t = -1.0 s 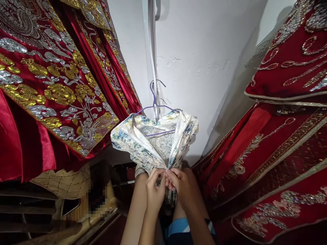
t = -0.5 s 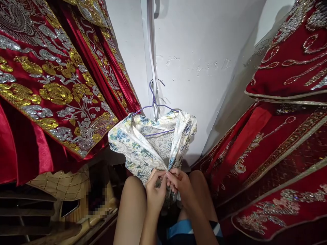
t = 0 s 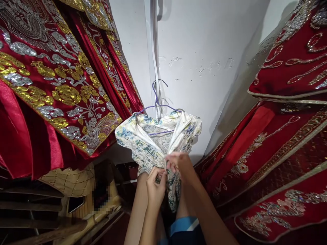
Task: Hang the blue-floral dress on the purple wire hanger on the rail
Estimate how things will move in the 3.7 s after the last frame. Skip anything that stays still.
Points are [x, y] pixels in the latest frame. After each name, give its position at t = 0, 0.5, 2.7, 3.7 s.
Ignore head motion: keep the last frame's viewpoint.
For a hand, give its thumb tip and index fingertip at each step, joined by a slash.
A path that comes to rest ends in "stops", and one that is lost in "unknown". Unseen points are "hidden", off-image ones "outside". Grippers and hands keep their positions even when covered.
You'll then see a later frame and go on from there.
blue-floral dress: [157, 150] [162, 145] [177, 187] [158, 158]
left hand: [166, 171]/[166, 175] [161, 154]/[159, 149] [160, 176]/[154, 180] [131, 122]/[134, 118]
right hand: [165, 154]/[167, 162] [162, 122]/[162, 128] [176, 174]/[176, 170] [183, 133]/[179, 123]

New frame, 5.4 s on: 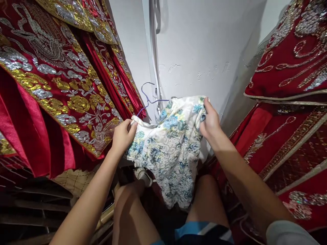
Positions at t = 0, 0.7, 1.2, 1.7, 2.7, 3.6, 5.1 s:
blue-floral dress: [170, 146] [129, 196] [157, 155] [159, 157] [152, 155] [160, 146] [166, 152]
purple wire hanger: [156, 109] [130, 170] [153, 112] [157, 122] [165, 116] stops
left hand: [135, 125]/[134, 127] [157, 147]/[156, 143] [137, 158]/[138, 153] [158, 175]/[152, 165] [154, 175]/[138, 172] [170, 172]/[175, 169] [122, 127]/[125, 129]

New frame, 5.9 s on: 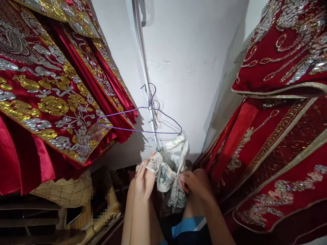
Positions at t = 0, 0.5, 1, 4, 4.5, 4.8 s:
blue-floral dress: [169, 171] [173, 193] [163, 168] hidden hidden [148, 160]
left hand: [147, 161]/[149, 165] [168, 163]/[172, 168] [150, 178]/[143, 185] unknown

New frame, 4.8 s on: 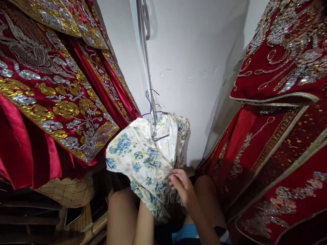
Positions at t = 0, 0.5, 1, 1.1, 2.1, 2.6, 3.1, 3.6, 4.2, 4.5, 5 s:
blue-floral dress: [149, 162] [148, 158] [144, 163] [146, 163] [150, 156] [149, 160] [150, 150] [160, 168] [169, 208] [175, 205] [154, 169]
right hand: [172, 175]/[171, 173] [165, 169]/[165, 174] [163, 175]/[167, 185] [163, 177]/[166, 187] [156, 126]/[155, 129] [154, 131]/[154, 135] [158, 160]/[158, 165] [173, 174]/[174, 183] [170, 176]/[170, 187] [175, 192]/[182, 192] [164, 131]/[159, 128]

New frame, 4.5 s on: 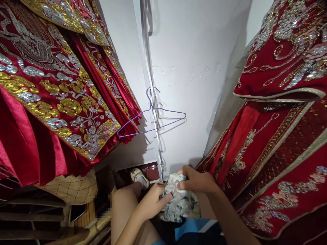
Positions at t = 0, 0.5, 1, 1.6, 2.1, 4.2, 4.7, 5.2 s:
blue-floral dress: [179, 201] [157, 166] [155, 167] [154, 168] [164, 161] hidden [157, 163] [160, 158]
purple wire hanger: [152, 120] [152, 120] [152, 120] [152, 120] [152, 120] hidden [165, 116] [154, 123]
left hand: [172, 195]/[167, 201] [131, 159]/[129, 157] [124, 135]/[122, 146] [133, 125]/[130, 132] [138, 125]/[136, 131] unknown
right hand: [179, 188]/[186, 188] [166, 129]/[161, 126] [174, 135]/[179, 138] [171, 140]/[174, 143] [184, 123]/[185, 112] [172, 146]/[166, 140] [208, 124]/[205, 128] [210, 135]/[207, 136]

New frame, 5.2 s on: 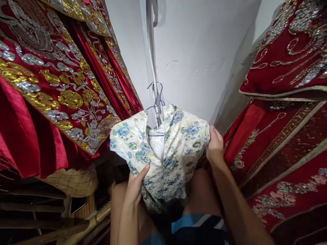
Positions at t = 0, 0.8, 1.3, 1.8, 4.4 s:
blue-floral dress: [161, 155] [153, 151] [164, 141] [163, 146] [174, 180]
left hand: [148, 164]/[141, 156] [149, 172]/[132, 168] [171, 174]/[172, 176] [161, 138]/[159, 126] [164, 155]/[167, 150]
right hand: [213, 134]/[209, 135] [170, 171]/[169, 180] [172, 150]/[171, 158] [164, 120]/[163, 127] unknown

